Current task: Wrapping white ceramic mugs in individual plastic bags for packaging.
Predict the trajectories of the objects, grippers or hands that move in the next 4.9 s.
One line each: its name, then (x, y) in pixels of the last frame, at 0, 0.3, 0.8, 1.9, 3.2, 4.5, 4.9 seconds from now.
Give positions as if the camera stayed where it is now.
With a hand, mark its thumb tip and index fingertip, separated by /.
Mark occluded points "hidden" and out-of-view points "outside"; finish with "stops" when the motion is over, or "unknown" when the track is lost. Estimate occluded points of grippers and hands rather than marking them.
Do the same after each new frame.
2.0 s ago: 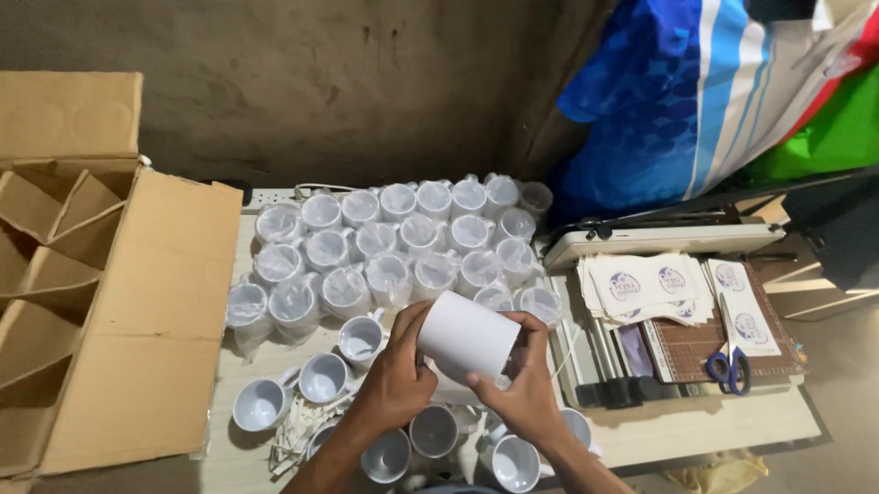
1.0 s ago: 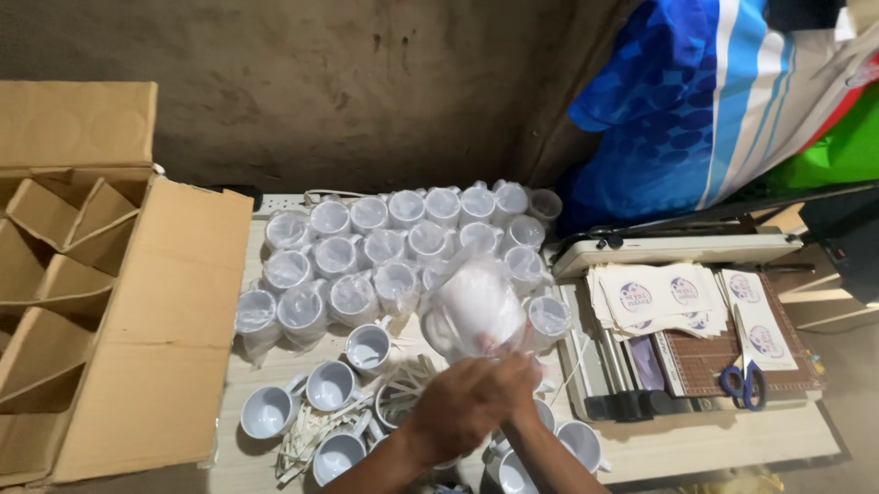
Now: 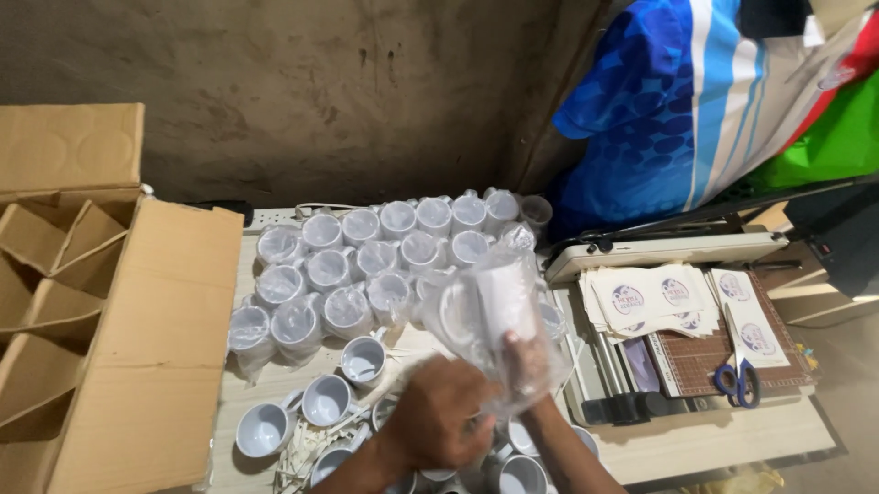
white ceramic mug: (503, 305) (478, 346) (422, 367) (428, 398) (405, 354) (440, 345) (436, 336)
clear plastic bag: (494, 322) (504, 373) (424, 365) (426, 393) (405, 357) (440, 345) (436, 336)
left hand: (488, 419)/(489, 396) (445, 327)/(441, 293) (377, 338)/(418, 335) (399, 361)/(440, 352) (362, 338)/(386, 326) (368, 370)/(355, 344) (343, 366)/(341, 350)
right hand: (509, 336)/(525, 292) (492, 380)/(507, 319) (459, 383)/(461, 346) (442, 334)/(445, 331) (458, 330)/(453, 306) (457, 365)/(419, 335) (417, 354)/(405, 323)

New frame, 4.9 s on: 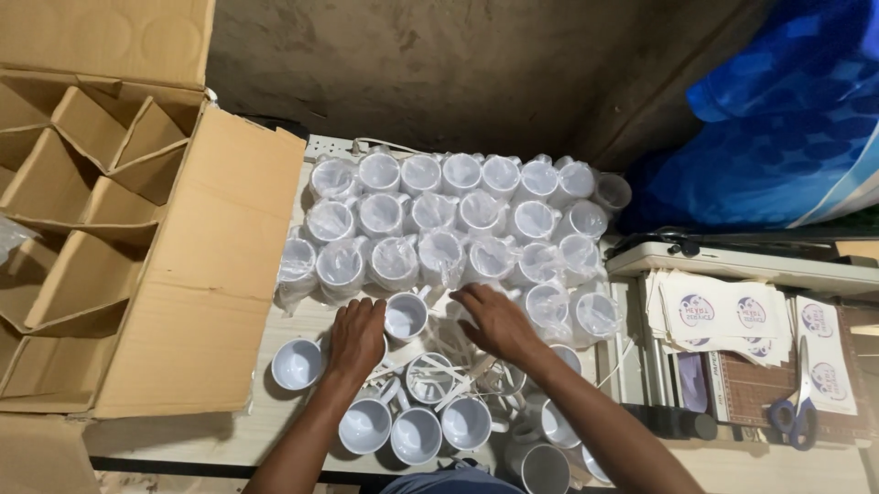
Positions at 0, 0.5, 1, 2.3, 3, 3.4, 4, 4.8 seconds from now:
bundle of plastic bags: (11, 236) (11, 236) (11, 236) (413, 303) (610, 369) (612, 365) (611, 377) (656, 377)
clear plastic bag: hidden hidden hidden hidden hidden hidden (701, 355) (514, 333)
left hand: (380, 322)/(381, 305) (419, 373)/(417, 358) (195, 308)/(174, 292) (388, 423)/(395, 418) (639, 442)/(681, 442) (646, 393)/(635, 329) (631, 389)/(604, 348) (446, 304)/(455, 296)
right hand: (459, 324)/(452, 291) (453, 325)/(453, 327) (422, 353)/(418, 337) (503, 400)/(485, 311) (695, 389)/(682, 379) (682, 382)/(699, 345) (770, 350)/(759, 346) (601, 323)/(593, 318)

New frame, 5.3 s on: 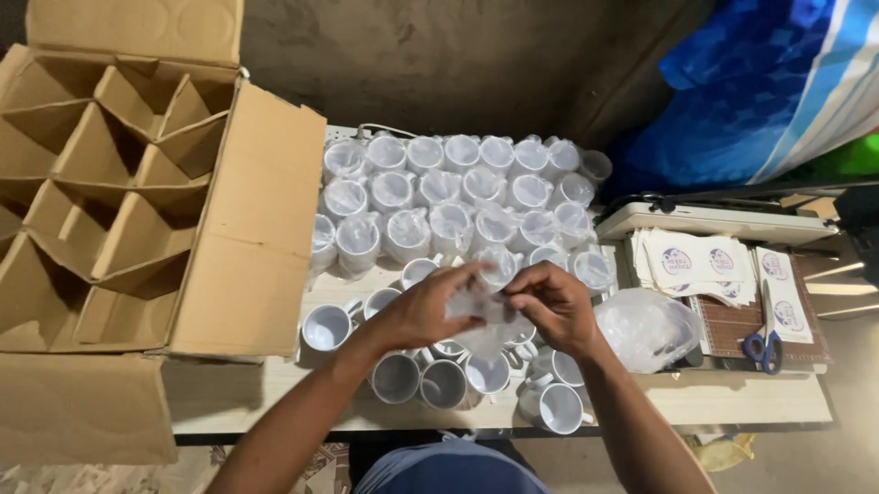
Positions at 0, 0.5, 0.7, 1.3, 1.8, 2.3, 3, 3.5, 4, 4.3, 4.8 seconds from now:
clear plastic bag: (483, 313) (470, 290) (448, 238) (450, 270) (443, 282) (384, 224) (389, 232) (452, 269) (447, 235) (476, 239) (512, 289)
white ceramic mug: (420, 276) hidden hidden hidden hidden (432, 278) (484, 268) (525, 251) (477, 254) (492, 252) (500, 273)
left hand: (484, 328)/(496, 270) (440, 312)/(441, 308) (434, 297)/(443, 283) (405, 240)/(396, 256) (397, 263)/(396, 256) (351, 260)/(353, 215) (351, 262)/(354, 214) (422, 295)/(434, 245) (491, 314)/(521, 275) (504, 337)/(529, 318) (469, 275)/(457, 229)
right hand: (523, 297)/(519, 287) (483, 290)/(487, 292) (475, 304)/(483, 266) (512, 234)/(521, 211) (493, 268)/(488, 261) (437, 287)/(432, 245) (508, 273)/(497, 255) (581, 261)/(528, 232) (477, 286)/(507, 243) (535, 255)/(486, 252) (542, 281)/(518, 256)

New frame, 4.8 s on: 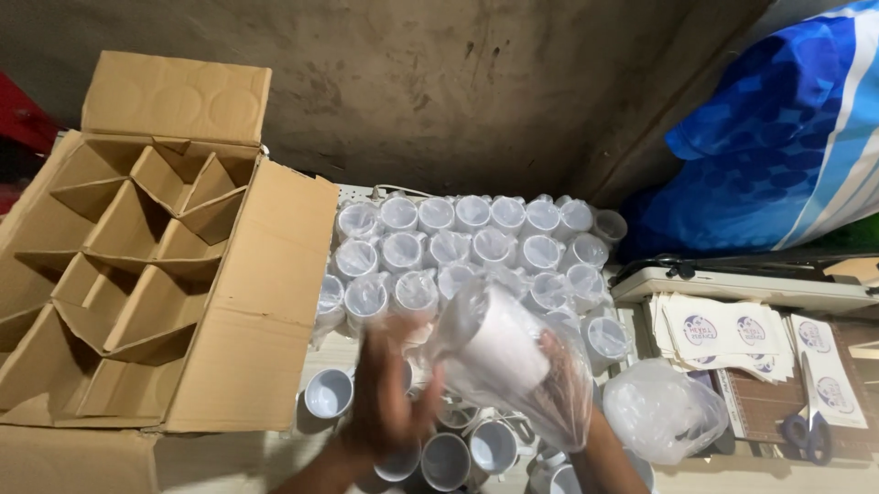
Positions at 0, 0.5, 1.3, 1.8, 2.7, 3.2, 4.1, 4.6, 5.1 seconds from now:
bundle of plastic bags: (663, 410) (663, 410) (663, 410) (663, 410) (663, 410) (663, 410) (663, 410) (663, 410) (641, 388)
clear plastic bag: (508, 360) (468, 348) (471, 375) (453, 387) (415, 376) (430, 329) (441, 334) (460, 326) (460, 326)
white ceramic mug: (497, 340) (441, 338) (454, 366) (448, 388) (415, 376) (430, 329) (441, 334) (460, 326) (460, 326)
left hand: (449, 362)/(438, 314) (395, 311)/(437, 306) (408, 340)/(449, 333) (421, 347)/(467, 353) (385, 356)/(405, 339) (409, 332)/(402, 303) (390, 356)/(390, 342) (431, 363)/(433, 346) (628, 451)/(640, 405)
right hand: (539, 354)/(516, 323) (511, 352)/(517, 313) (460, 409)/(460, 329) (466, 364)/(462, 346) (435, 359)/(437, 328) (434, 333)/(446, 289) (442, 359)/(424, 324) (596, 358)/(599, 355) (657, 419)/(652, 406)

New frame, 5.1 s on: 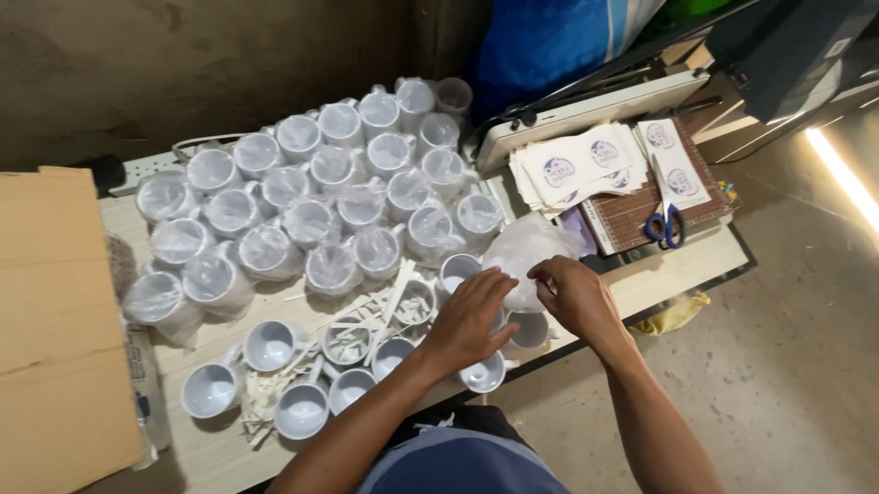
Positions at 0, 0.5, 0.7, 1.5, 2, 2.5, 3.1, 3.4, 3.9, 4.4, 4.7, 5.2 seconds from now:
bundle of plastic bags: (530, 258) (521, 271) (491, 319) (542, 263) stops
white ceramic mug: (271, 347) (271, 347) (271, 347) hidden hidden hidden (315, 298) (306, 324) (344, 267) (350, 259) (340, 260) (330, 286)
clear plastic bag: hidden hidden (497, 277) (295, 325) (237, 329) (205, 339) (270, 326) (271, 314) (348, 272) (355, 265) (393, 273) (370, 285)
left hand: (515, 327)/(515, 281) (508, 297)/(486, 232) (483, 296)/(478, 262) (273, 348)/(247, 353) (161, 365)/(133, 322) (156, 362)/(123, 318) (225, 339)/(206, 287) (281, 346)/(282, 285) (402, 363)/(429, 333) (441, 342)/(449, 318) (325, 300)/(288, 238) (246, 271)/(284, 246)
right hand: (538, 286)/(532, 275) (562, 275)/(559, 258) (520, 269)/(520, 246) (353, 369)/(308, 272) (304, 277)/(292, 266) (292, 357)/(277, 309) (373, 312)/(377, 247) (337, 357)/(346, 280) (364, 291)/(377, 238) (386, 280)/(387, 232) (401, 285)/(397, 239) (388, 283)/(398, 241)

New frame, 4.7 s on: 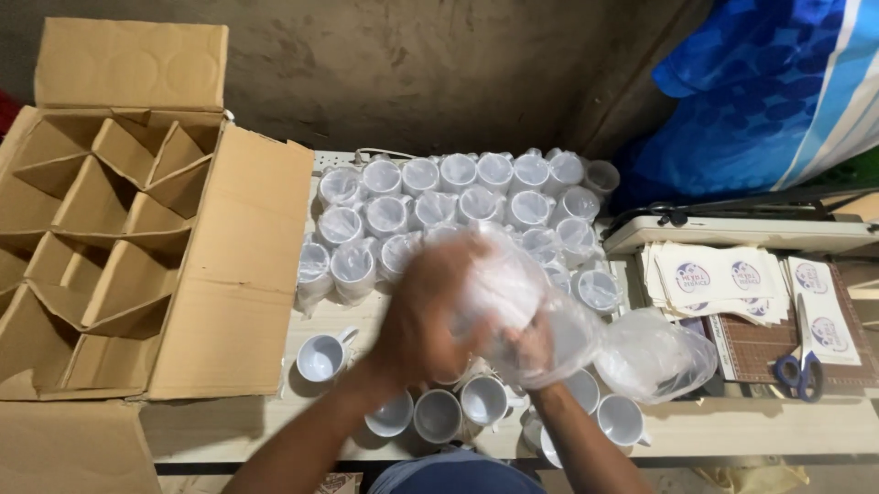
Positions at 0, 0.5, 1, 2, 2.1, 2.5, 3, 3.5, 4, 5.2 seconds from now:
white ceramic mug: (497, 285) (463, 305) (439, 318) (451, 343) (449, 342) (465, 361) (428, 345) (395, 313) (380, 317) (401, 295)
clear plastic bag: (522, 313) (484, 317) (448, 305) (451, 337) (452, 335) (474, 349) (428, 345) (393, 313) (377, 318) (401, 295)
left hand: (488, 315)/(482, 254) (404, 268)/(425, 258) (393, 296)/(430, 293) (415, 314)/(462, 314) (409, 314)/(459, 314) (436, 332)/(468, 325) (399, 309)/(437, 315) (387, 316)/(391, 294) (350, 299)/(372, 310) (389, 312)/(378, 288)
right hand: (510, 328)/(513, 284) (496, 321)/(513, 287) (466, 372)/(460, 343) (475, 283)/(472, 284) (516, 270)/(509, 270) (473, 333)/(481, 319) (442, 397)/(445, 339) (399, 325)/(404, 310) (374, 347)/(396, 287) (451, 320)/(457, 302)

